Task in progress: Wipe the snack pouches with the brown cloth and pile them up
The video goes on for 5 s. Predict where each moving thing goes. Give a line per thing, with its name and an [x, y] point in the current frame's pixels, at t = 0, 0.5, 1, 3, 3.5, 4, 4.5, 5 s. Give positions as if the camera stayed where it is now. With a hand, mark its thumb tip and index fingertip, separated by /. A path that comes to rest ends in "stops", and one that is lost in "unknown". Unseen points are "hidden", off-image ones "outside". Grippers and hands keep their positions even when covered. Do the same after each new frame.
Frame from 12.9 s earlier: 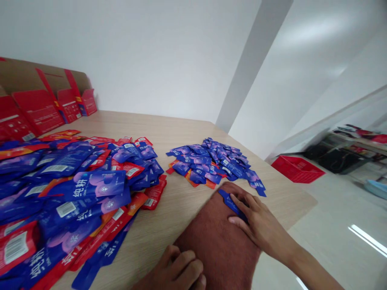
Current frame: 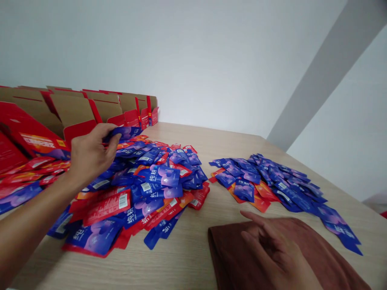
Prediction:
brown cloth: [284, 258] [284, 258] [284, 258] hidden [291, 239] [279, 233] [283, 239] [291, 240]
blue snack pouch: [123, 134] [128, 146] hidden hidden hidden hidden hidden hidden
blue snack pouch: [244, 192] [244, 192] [243, 190] [298, 233] [252, 258] [294, 230] [318, 238] [253, 255]
left hand: [120, 135]/[116, 129] [119, 150]/[124, 146] unknown
right hand: [247, 229]/[239, 213] [259, 210]/[251, 205] [250, 197]/[235, 190] [303, 239]/[287, 218] [247, 252]/[234, 222] [286, 234]/[268, 215] [333, 246]/[310, 225] [253, 258]/[241, 235]

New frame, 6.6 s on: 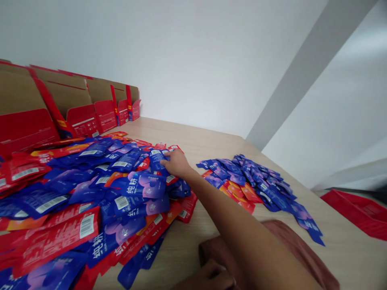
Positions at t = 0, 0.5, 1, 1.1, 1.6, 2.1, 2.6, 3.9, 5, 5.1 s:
brown cloth: [269, 256] [269, 256] [269, 256] [269, 256] [298, 275] [280, 276] [277, 285] [267, 274] [253, 268] [253, 268]
blue snack pouch: [222, 172] [220, 170] [221, 163] [226, 165] [232, 254] [275, 232] [301, 247] [287, 221] [155, 167] [155, 167]
right hand: [159, 162]/[161, 160] [212, 165]/[214, 161] [220, 167]/[219, 160] [232, 174]/[225, 161] [236, 279]/[222, 245] [277, 242]/[262, 223] [309, 251]/[286, 219] [278, 223]/[276, 196] [208, 189]/[207, 179] [212, 183]/[209, 177]

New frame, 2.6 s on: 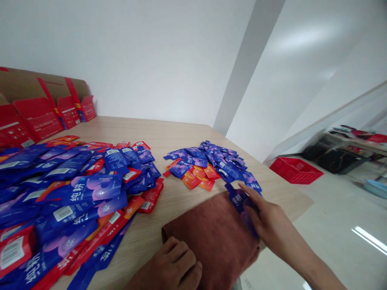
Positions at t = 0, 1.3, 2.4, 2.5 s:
blue snack pouch: [243, 205] [234, 188] [113, 169] [113, 169]
right hand: [245, 205]/[232, 187] [225, 191]/[224, 170] [173, 179]/[173, 170] [177, 172]/[174, 168]

